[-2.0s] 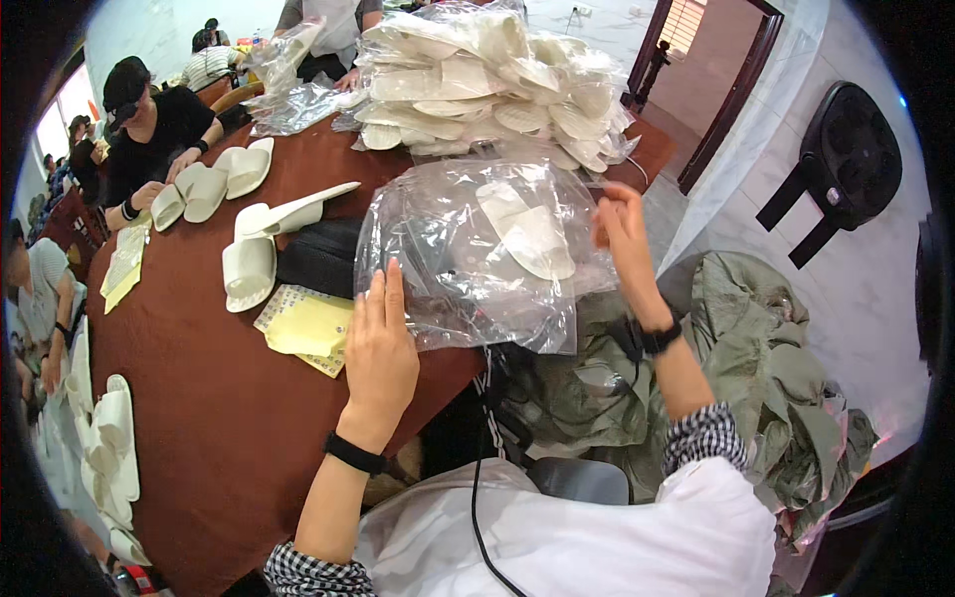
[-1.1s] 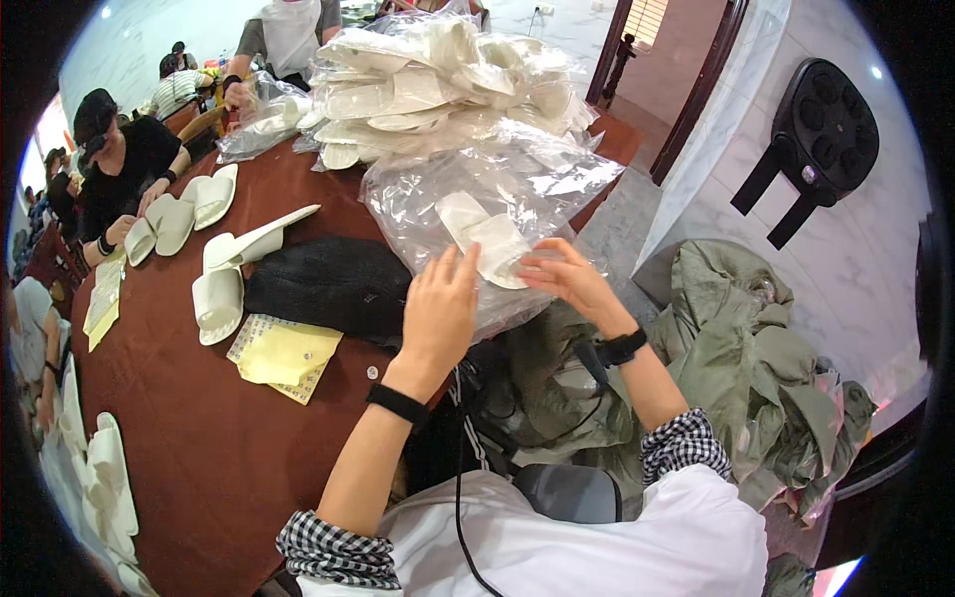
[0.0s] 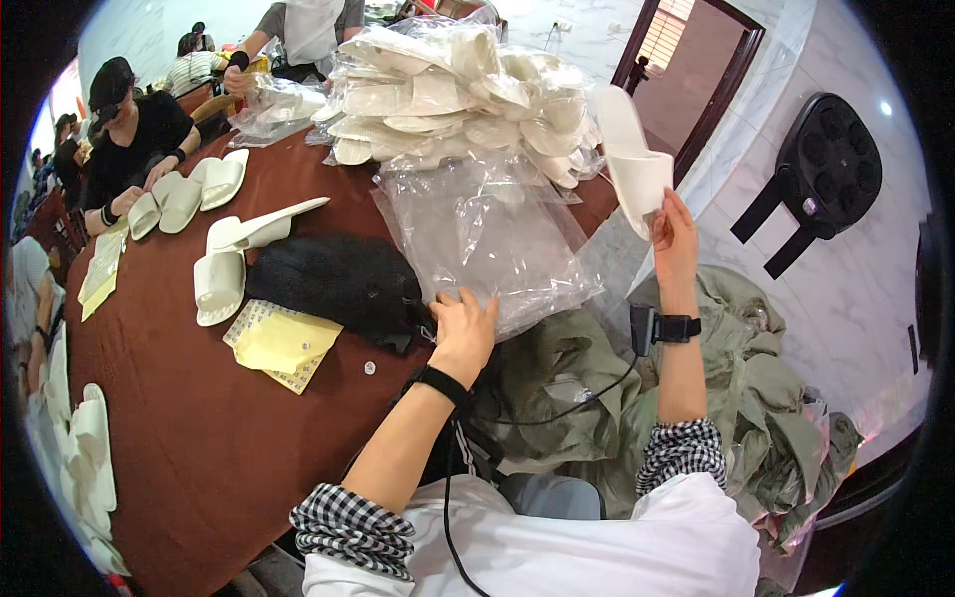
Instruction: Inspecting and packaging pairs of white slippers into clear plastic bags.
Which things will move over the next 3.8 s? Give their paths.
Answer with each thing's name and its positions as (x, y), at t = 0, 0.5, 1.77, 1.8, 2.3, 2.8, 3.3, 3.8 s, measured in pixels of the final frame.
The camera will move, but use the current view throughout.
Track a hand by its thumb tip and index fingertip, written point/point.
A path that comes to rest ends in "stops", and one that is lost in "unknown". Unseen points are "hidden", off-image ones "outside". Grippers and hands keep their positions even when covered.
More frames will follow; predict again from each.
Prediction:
single white slipper: (634, 164) (486, 250) stops
white slipper: (219, 275) (219, 275) (115, 372) (113, 392) (154, 533) (195, 564) (168, 474) (176, 468)
white slipper: (269, 225) (269, 225) (186, 380) (183, 404) (220, 529) (223, 524) (233, 514) (237, 506)
left hand: (479, 326)/(487, 301) (440, 311)/(434, 286) (120, 426)/(130, 411) (121, 447)/(129, 430) (172, 589)/(167, 570) outside/(222, 594) (172, 562)/(148, 548) (266, 517)/(226, 497)
right hand: (664, 205)/(659, 194) (538, 267)/(528, 254) (437, 390)/(421, 390) (423, 398)/(406, 400) (287, 552)/(242, 534) (285, 562)/(229, 540) (282, 568)/(227, 526) (198, 425)/(173, 407)

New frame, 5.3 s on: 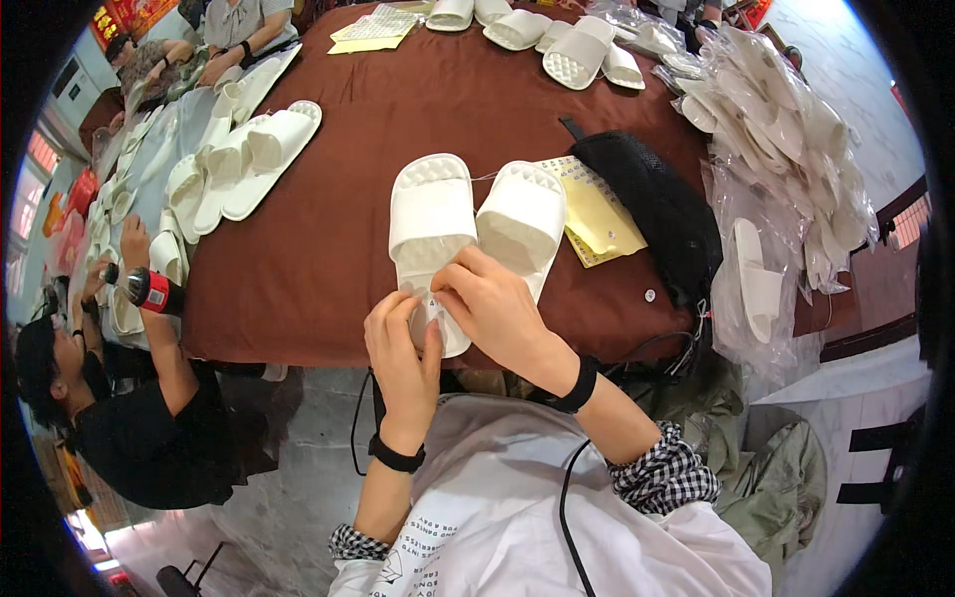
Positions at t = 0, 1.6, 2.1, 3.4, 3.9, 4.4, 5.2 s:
left hand: (431, 323)/(417, 299) (432, 321)/(425, 299) (445, 339)/(433, 298) (507, 349)/(516, 288) (520, 358)/(517, 296) (521, 358)/(514, 299) (528, 356)/(518, 302)
right hand: (440, 294)/(446, 291) (451, 301)/(457, 297) (615, 249)/(621, 246) (616, 231)/(610, 216) (607, 229)/(604, 226) (604, 236)/(608, 230) (530, 294)/(536, 286)

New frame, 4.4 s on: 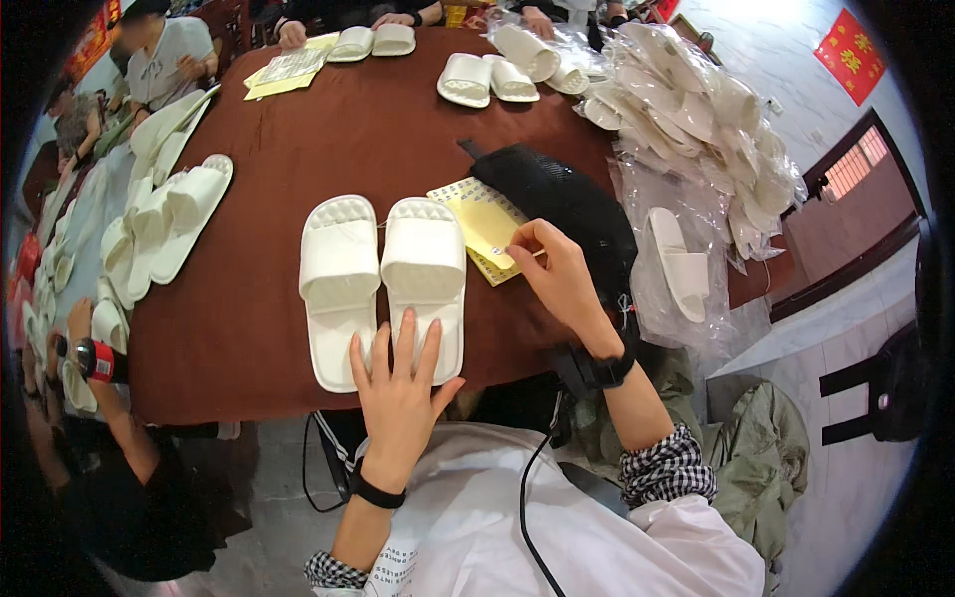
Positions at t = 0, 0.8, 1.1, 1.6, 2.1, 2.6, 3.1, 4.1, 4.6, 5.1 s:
white slipper: (424, 287) (424, 287) (424, 287) (424, 287) (424, 287) (424, 287) (424, 287) (424, 283) (373, 289) (264, 265)
white slipper: (340, 290) (340, 290) (340, 290) (340, 290) (340, 290) (340, 290) (340, 290) (338, 292) (290, 288) (206, 257)
left hand: (452, 383)/(433, 326) (458, 380)/(437, 329) (456, 378)/(436, 330) (455, 377)/(435, 327) (454, 378)/(437, 320) (455, 374)/(436, 326) (451, 374)/(430, 332) (462, 371)/(427, 322) (378, 367)/(360, 328) (250, 338)/(240, 303)
right hand: (512, 250)/(516, 244) (448, 319)/(452, 311) (446, 313)/(453, 302) (441, 306)/(452, 298) (445, 307)/(451, 299) (445, 311)/(450, 303) (434, 318)/(446, 305) (457, 308)/(460, 301) stops

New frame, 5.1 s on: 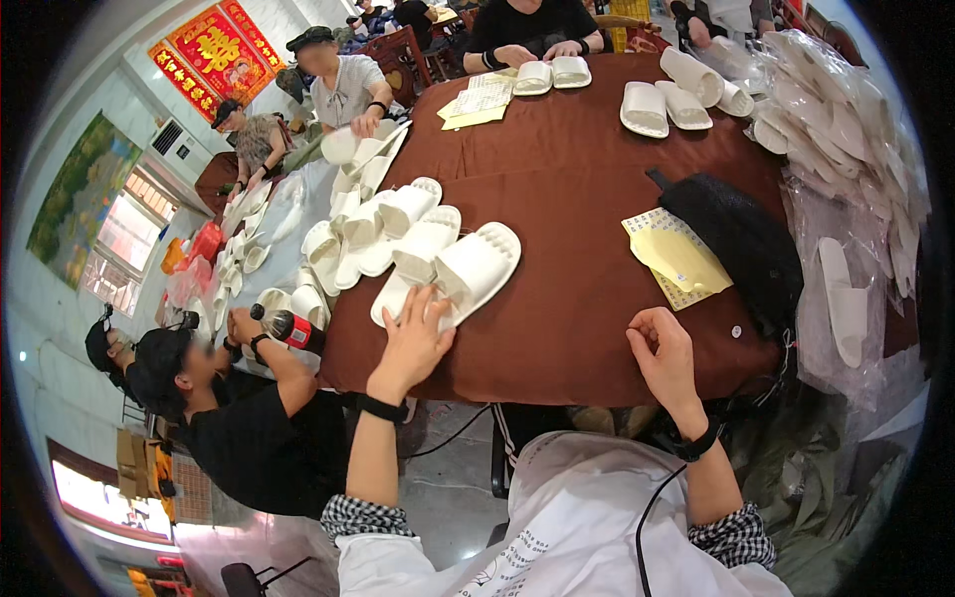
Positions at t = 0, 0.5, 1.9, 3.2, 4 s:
white slipper: (470, 275) (425, 226) (408, 224) stops
white slipper: (416, 263) (380, 228) (369, 227) stops
white slipper: (643, 109) (643, 109) (643, 109) (518, 301) (495, 351)
white slipper: (683, 106) (683, 106) (691, 110) (571, 265) (519, 282)
left hand: (449, 334)/(444, 304) (418, 269)/(409, 248) (429, 275)/(429, 250) (478, 274)/(492, 242) (494, 315)/(496, 303)
right hand: (632, 333)/(639, 326) (633, 336)/(637, 331) (684, 141)/(682, 138) (635, 378)/(642, 354) (596, 397)/(594, 347)

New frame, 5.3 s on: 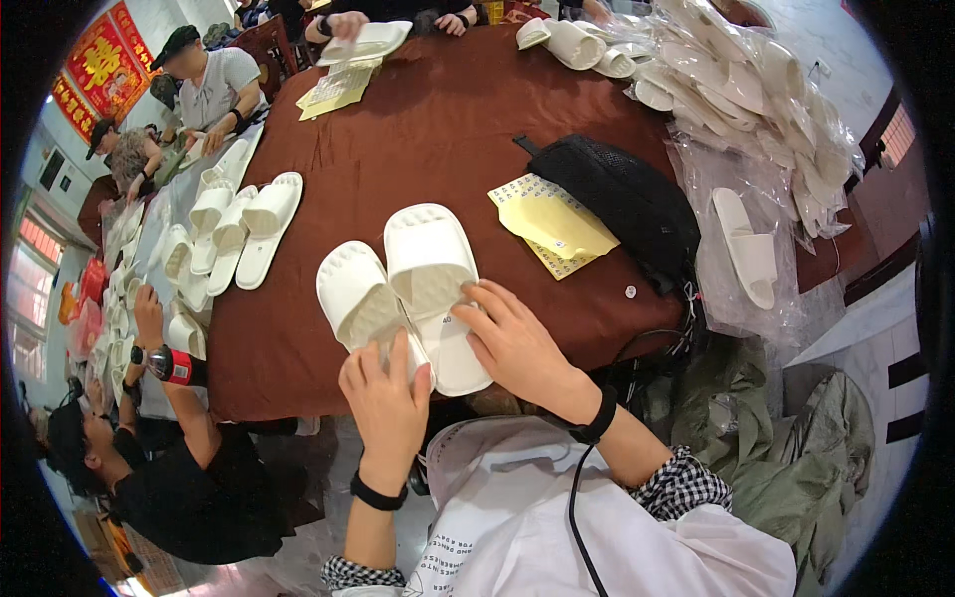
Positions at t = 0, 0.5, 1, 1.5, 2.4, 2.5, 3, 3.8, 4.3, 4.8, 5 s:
white slipper: (439, 296) (447, 294) (449, 294) (455, 292) (461, 285) (460, 286) (462, 283) (460, 283) (463, 283) (460, 286) (457, 288)
left hand: (425, 370)/(400, 334) (455, 351)/(449, 316) (454, 353)/(451, 314) (459, 352)/(451, 314) (463, 356)/(453, 323) (463, 356)/(452, 323) (459, 355)/(445, 323) stops
right hand: (474, 338)/(461, 312) (490, 347)/(462, 322) (586, 225)/(578, 219) (566, 241)/(564, 237) (465, 310)/(465, 301) (464, 310)/(464, 301) (464, 308)/(463, 301) (463, 317)/(462, 304) (464, 314)/(462, 305) (482, 307)/(476, 301) (485, 320)/(468, 309)

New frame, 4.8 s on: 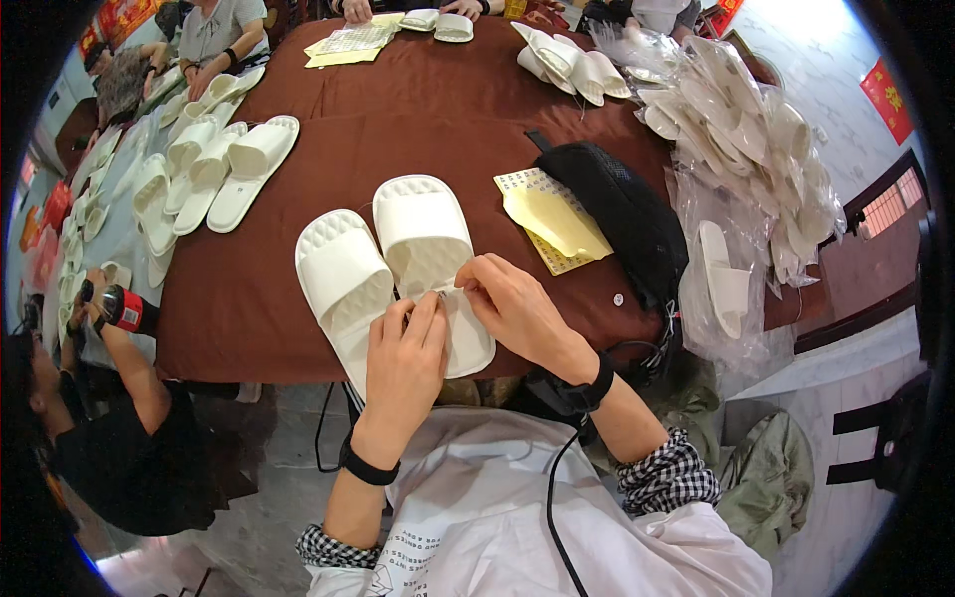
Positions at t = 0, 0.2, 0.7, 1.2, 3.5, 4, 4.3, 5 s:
left hand: (439, 340)/(439, 307) (432, 340)/(437, 306) (430, 339)/(438, 305) (413, 339)/(428, 307) (453, 330)/(445, 292) (449, 333)/(439, 298) (430, 335)/(431, 302) (463, 348)/(429, 299)
right hand: (472, 291)/(466, 283) (472, 304)/(458, 290) (472, 310)/(459, 292) (628, 298)/(628, 285) (466, 354)/(463, 303) (470, 321)/(467, 301) (470, 309)/(466, 293) (480, 306)/(471, 295)

